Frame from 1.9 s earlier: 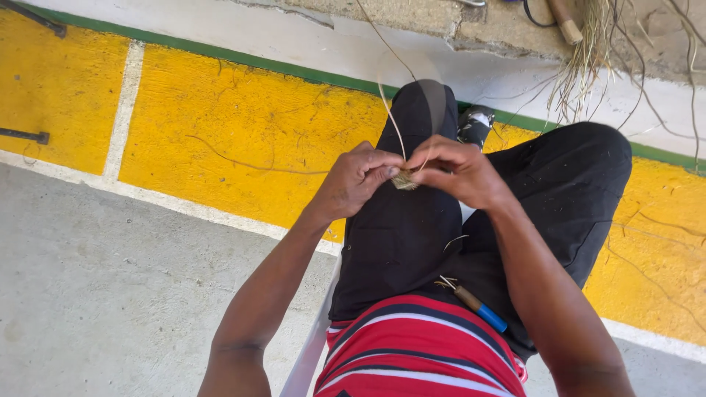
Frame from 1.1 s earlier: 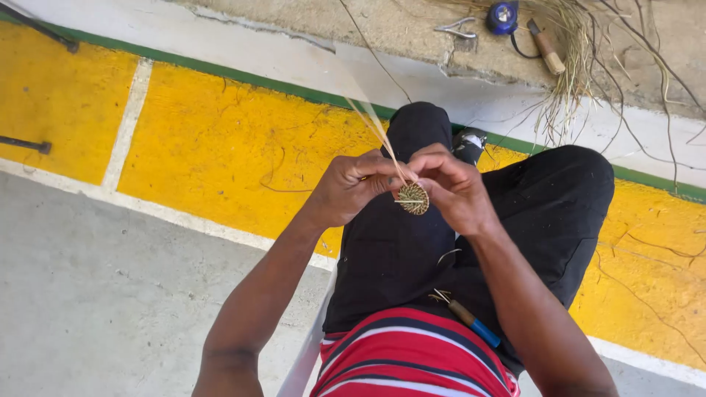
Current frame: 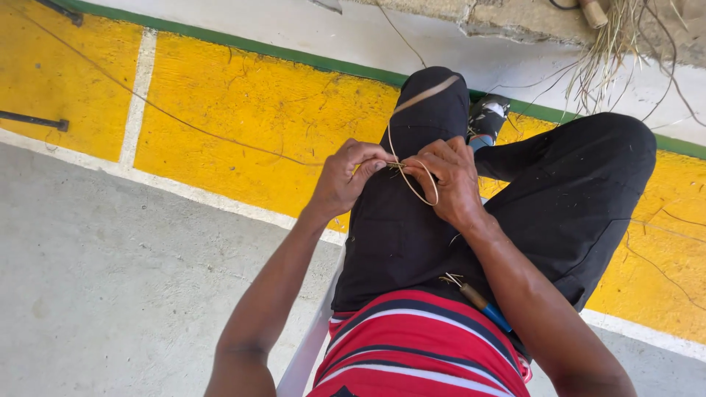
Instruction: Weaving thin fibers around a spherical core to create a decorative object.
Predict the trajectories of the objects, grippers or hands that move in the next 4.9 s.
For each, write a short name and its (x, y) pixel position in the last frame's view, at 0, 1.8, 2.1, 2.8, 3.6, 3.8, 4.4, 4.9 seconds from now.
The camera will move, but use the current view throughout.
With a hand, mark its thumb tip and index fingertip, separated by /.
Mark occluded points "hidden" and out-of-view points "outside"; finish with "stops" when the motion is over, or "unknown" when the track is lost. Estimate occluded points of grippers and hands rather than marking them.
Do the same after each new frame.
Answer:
small round woven fiber piece: (394, 165) (402, 171) (403, 169) (402, 172) (402, 170) (402, 173) (406, 176) (395, 197)
long thin weaving fiber strand: (394, 116) hidden (469, 92) (446, 70) (472, 63) (441, 54) (392, 112) (348, 170)
left hand: (383, 165)/(387, 159) (391, 176)/(401, 164) (395, 170)/(399, 162) (390, 167)/(403, 156) (396, 168)/(405, 155) (395, 169)/(406, 156) (396, 170)/(402, 159) (388, 185)/(397, 177)

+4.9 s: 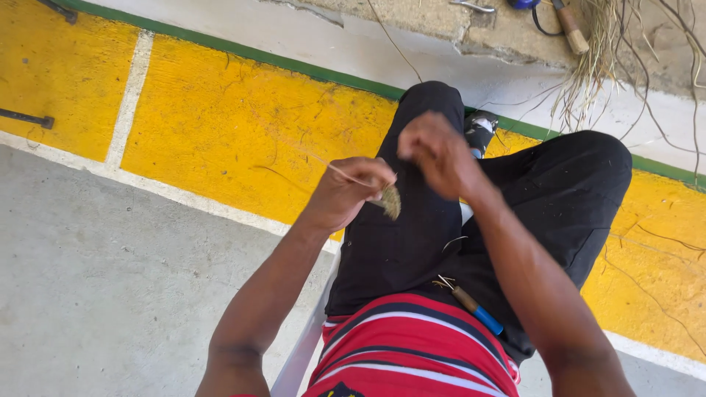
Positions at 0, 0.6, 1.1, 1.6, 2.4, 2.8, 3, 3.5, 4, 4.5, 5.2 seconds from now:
small round woven fiber piece: (389, 201) (385, 191) (384, 175) (387, 180) (394, 185) (390, 184) (389, 178) (400, 188) (400, 189) (411, 201) (384, 175)
long thin weaving fiber strand: (344, 174) (393, 149) (397, 145) (384, 131) (376, 115) (398, 84) (418, 56) (405, 94) (401, 106) (392, 141) (403, 205)
left hand: (383, 189)/(391, 182) (376, 186)/(386, 178) (376, 179)/(383, 165) (380, 182)/(384, 175) (386, 182)/(397, 179) (380, 181)/(388, 177) (374, 172)/(382, 168) (389, 179)/(395, 174) (392, 179)/(399, 171) (398, 187)/(409, 181) (366, 180)/(358, 169)
right hand: (413, 151)/(412, 149) (404, 137)/(409, 133) (392, 183)/(391, 174) (394, 186)/(395, 177) outside unknown

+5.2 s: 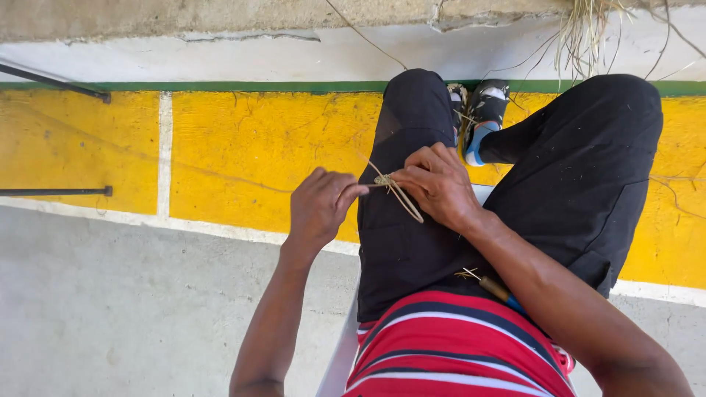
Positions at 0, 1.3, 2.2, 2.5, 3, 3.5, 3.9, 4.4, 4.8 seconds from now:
small round woven fiber piece: (385, 181) (378, 189) (389, 185) (380, 174) (377, 172) (378, 174) (378, 176) (379, 177) (372, 172)
long thin weaving fiber strand: (408, 207) (409, 210) (364, 116) (350, 81) (409, 84) (377, 106) (379, 108) (413, 123) (415, 123)
left hand: (365, 190)/(355, 182) (371, 194)/(377, 184) (377, 186)/(389, 177) (370, 177)/(368, 163) (370, 171)/(372, 162) (371, 171)/(374, 162) (371, 171)/(374, 160) (377, 176)/(372, 166) (379, 175)/(371, 166)
right hand: (401, 190)/(395, 180) (387, 179)/(382, 165) outside outside (399, 176)/(399, 165) (394, 180)/(391, 170) (393, 181)/(391, 170) (479, 267)/(485, 253) (492, 299)/(486, 271)

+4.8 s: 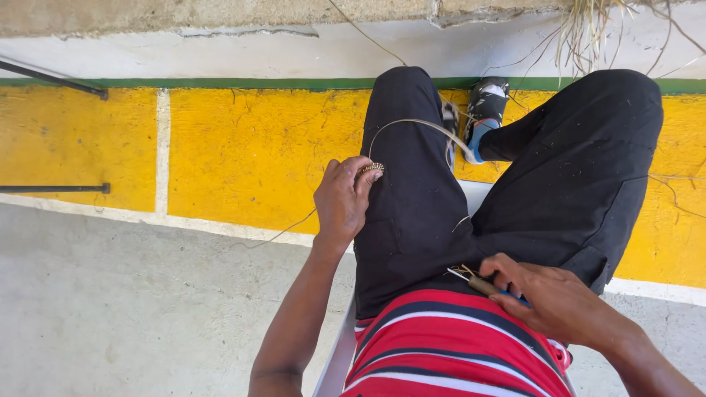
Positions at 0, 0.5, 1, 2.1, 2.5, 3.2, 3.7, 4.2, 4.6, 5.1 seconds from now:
awl with blue and wooden handle: (492, 290) (406, 195) (396, 193) (402, 190) (395, 186) (398, 198) (398, 198) (394, 193) (402, 199) (398, 197)
long thin weaving fiber strand: (414, 120) (425, 152) (423, 177) (424, 189) (428, 131) (430, 141) (416, 122) stops
left hand: (378, 174)/(369, 164) (379, 173)/(372, 161) (378, 174)/(375, 165) (377, 177)/(376, 167) (360, 186)/(346, 177) (374, 182)/(373, 175) (376, 179)/(373, 173) (376, 185)/(373, 173) (379, 180)/(377, 174) (374, 186)/(373, 173)
right hand: (492, 298)/(486, 270) (399, 201)/(395, 176) (394, 202)/(389, 175) (392, 195)/(384, 174) (392, 192)/(382, 174) (390, 204)/(379, 178) stops

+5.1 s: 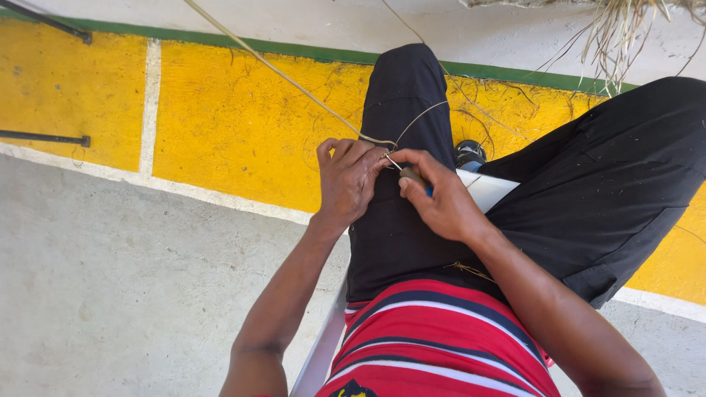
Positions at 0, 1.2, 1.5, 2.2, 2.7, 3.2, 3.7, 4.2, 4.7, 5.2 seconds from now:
long thin weaving fiber strand: (442, 103) (436, 97) (437, 98) (431, 79) (430, 76) (428, 72) (435, 79) stops
left hand: (386, 165)/(387, 151) (388, 160)/(386, 153) (384, 163)/(382, 154) (390, 161)/(387, 152) (384, 167)/(383, 156) (389, 169)/(385, 158) (387, 166)/(381, 160) stops

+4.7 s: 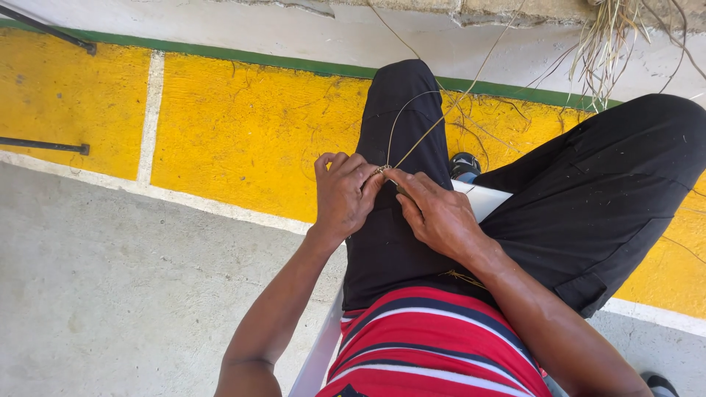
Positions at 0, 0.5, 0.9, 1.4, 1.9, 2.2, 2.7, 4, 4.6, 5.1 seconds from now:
small round woven fiber piece: (381, 170) (376, 172) (379, 171) (382, 164) (381, 166) (380, 168) (381, 166) (382, 171) (366, 148) (412, 161)
awl with blue and wooden handle: (404, 192) (406, 192) (405, 182) (409, 188) (412, 188) (405, 187) (412, 192) (407, 189) (458, 277) (477, 276)
long thin weaving fiber strand: (430, 92) (429, 92) (428, 113) (432, 91) (435, 92) (435, 96) (433, 93) (428, 93) (430, 95) (457, 88)
left hand: (384, 176)/(380, 171) (377, 178)/(375, 171) (386, 180)/(386, 172) (382, 169)/(382, 161) (384, 175)/(383, 165) (384, 177)/(382, 166) (388, 174)/(386, 164) (386, 174)/(386, 163) (361, 147)/(364, 136) (407, 167)/(406, 150)
right hand: (400, 200)/(389, 168) (393, 200)/(386, 174) (401, 189)/(391, 168) (396, 195)/(392, 168) (400, 195)/(395, 169) (399, 191)/(392, 171) (399, 197)/(392, 166) (399, 195)/(393, 168) (470, 285)/(464, 273) (424, 182)/(428, 167)

